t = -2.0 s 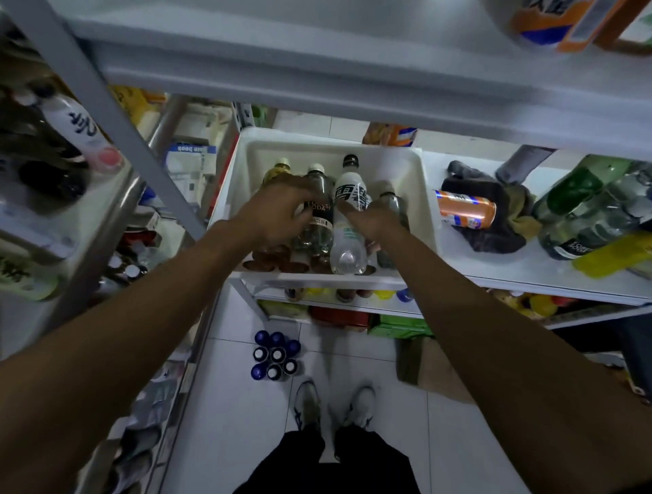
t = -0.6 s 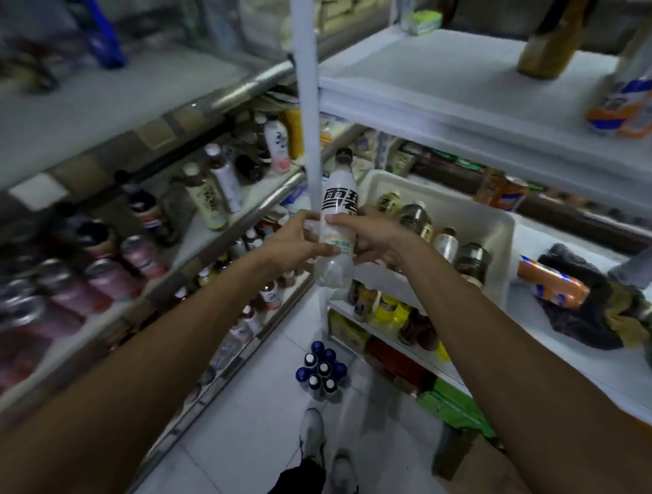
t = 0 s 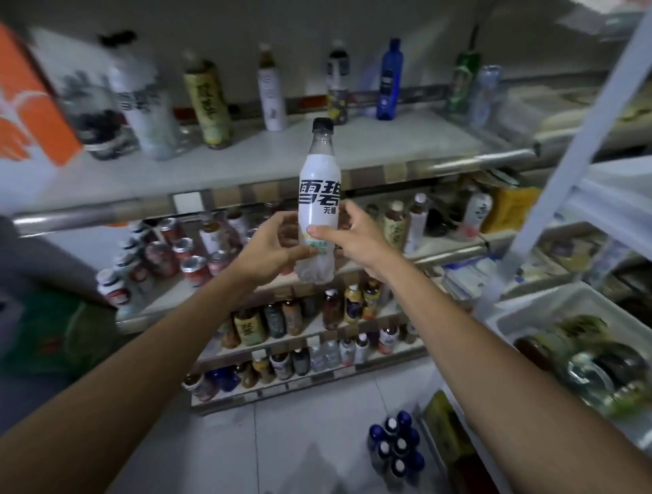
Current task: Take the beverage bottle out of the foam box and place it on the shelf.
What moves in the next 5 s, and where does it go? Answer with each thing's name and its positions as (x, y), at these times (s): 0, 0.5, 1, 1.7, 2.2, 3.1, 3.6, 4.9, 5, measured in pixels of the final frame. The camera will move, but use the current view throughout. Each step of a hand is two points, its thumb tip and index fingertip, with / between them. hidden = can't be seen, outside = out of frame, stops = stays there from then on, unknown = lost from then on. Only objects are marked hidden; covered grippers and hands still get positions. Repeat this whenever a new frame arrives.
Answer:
white Sprite bottle with black cap: (319, 204) (185, 144) (94, 96) (119, 100) (120, 101) (125, 105) stops
left hand: (315, 252)/(306, 220) (191, 199)/(181, 173) (110, 153)/(98, 123) (118, 166)/(125, 147) (133, 158)/(144, 148) (124, 163)/(141, 158) (132, 166)/(149, 161) (564, 377)/(570, 379) (571, 375)/(577, 377)
right hand: (306, 230)/(323, 212) (178, 177)/(200, 151) (89, 135)/(114, 102) (115, 140)/(137, 113) (117, 145)/(139, 115) (133, 153)/(150, 143) (193, 175)/(205, 166) (595, 403)/(598, 410) (611, 405)/(613, 408)

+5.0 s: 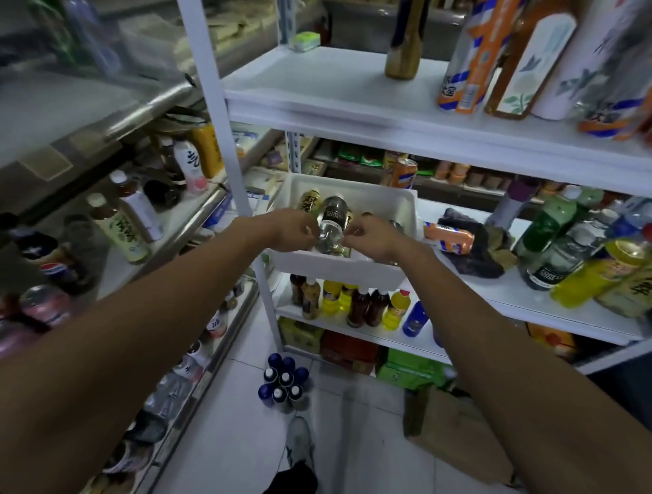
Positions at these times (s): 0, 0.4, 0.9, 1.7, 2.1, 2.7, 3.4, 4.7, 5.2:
clear Forest Soda bottle with black label: (332, 223) (332, 223) (329, 218) (316, 208) (245, 208) outside hidden hidden hidden
left hand: (315, 238)/(319, 237) (309, 212)/(314, 208) (296, 205)/(304, 206) (315, 209)/(307, 227) (243, 244)/(232, 227) outside unknown
right hand: (340, 238)/(343, 239) (334, 218)/(340, 223) (320, 208)/(334, 220) (317, 194)/(312, 206) (242, 222)/(238, 206) outside unknown

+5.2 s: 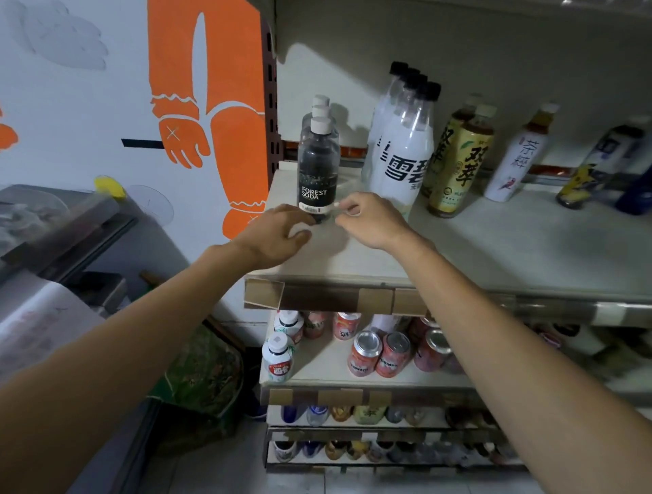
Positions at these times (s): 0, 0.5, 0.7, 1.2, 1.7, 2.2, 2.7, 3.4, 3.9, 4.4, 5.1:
left hand: (308, 231)/(314, 219) (464, 298)/(461, 271) (598, 383)/(598, 357) outside outside outside outside outside outside outside outside
right hand: (336, 217)/(336, 209) (478, 297)/(483, 285) (635, 393)/(635, 375) outside unknown

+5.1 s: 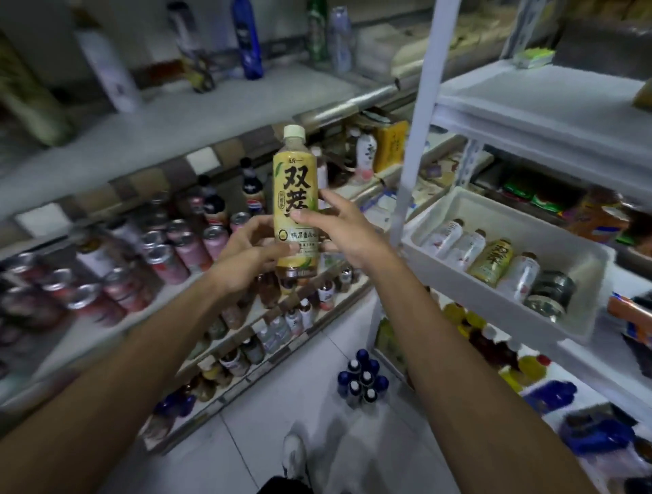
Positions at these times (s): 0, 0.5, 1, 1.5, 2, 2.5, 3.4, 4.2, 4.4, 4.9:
yellow-label lemon tea bottle: (295, 204) (112, 118) outside (17, 99) (31, 101) (28, 97) (40, 97) (35, 103) stops
left hand: (297, 252)/(284, 225) (119, 181)/(102, 145) outside (21, 148)/outside (36, 155)/(18, 132) (41, 154)/(47, 138) (51, 164)/(52, 144) (73, 165)/(68, 136) (126, 156)/(137, 142) (340, 222)/(345, 212)
right hand: (284, 212)/(296, 193) (95, 134)/(111, 111) outside (1, 128)/(29, 99) (22, 134)/(38, 106) (20, 133)/(34, 105) (30, 130)/(46, 112) (91, 163)/(99, 145) (152, 163)/(159, 143) (352, 222)/(360, 213)

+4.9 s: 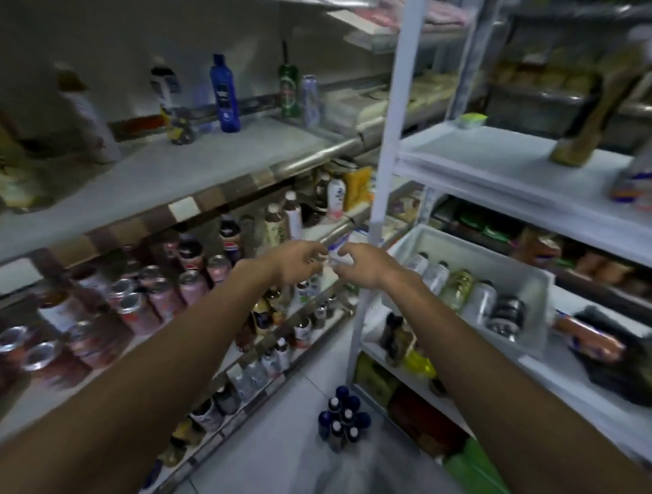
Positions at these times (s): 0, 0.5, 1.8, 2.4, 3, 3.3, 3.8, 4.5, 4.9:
yellow-label lemon tea bottle: (456, 289) (456, 289) (456, 289) (458, 287) (456, 284) (457, 280) (461, 276) (441, 252) (418, 243)
left hand: (322, 264)/(325, 254) (414, 275)/(418, 268) (434, 278)/(438, 274) (431, 273)/(435, 272) (441, 280)/(432, 289) (451, 287)/(430, 293) (445, 294)/(439, 294) (433, 274)/(425, 263) (407, 272)/(408, 255)
right hand: (332, 264)/(338, 255) (421, 282)/(427, 275) (443, 291)/(459, 289) (453, 290)/(460, 290) (453, 285)/(461, 293) (457, 290)/(462, 294) (442, 285)/(452, 292) (433, 265)/(442, 263) (417, 250)/(416, 253)

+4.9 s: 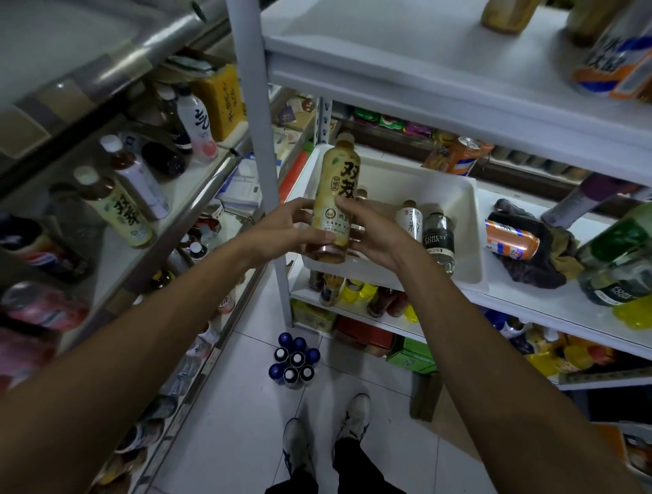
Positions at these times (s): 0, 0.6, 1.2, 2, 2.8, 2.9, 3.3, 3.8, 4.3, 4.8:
yellow-label lemon tea bottle: (335, 200) (242, 206) outside hidden hidden hidden hidden hidden hidden hidden
left hand: (328, 242)/(322, 210) (240, 260)/(227, 223) outside unknown
right hand: (333, 203)/(331, 203) (234, 220)/(245, 201) outside unknown

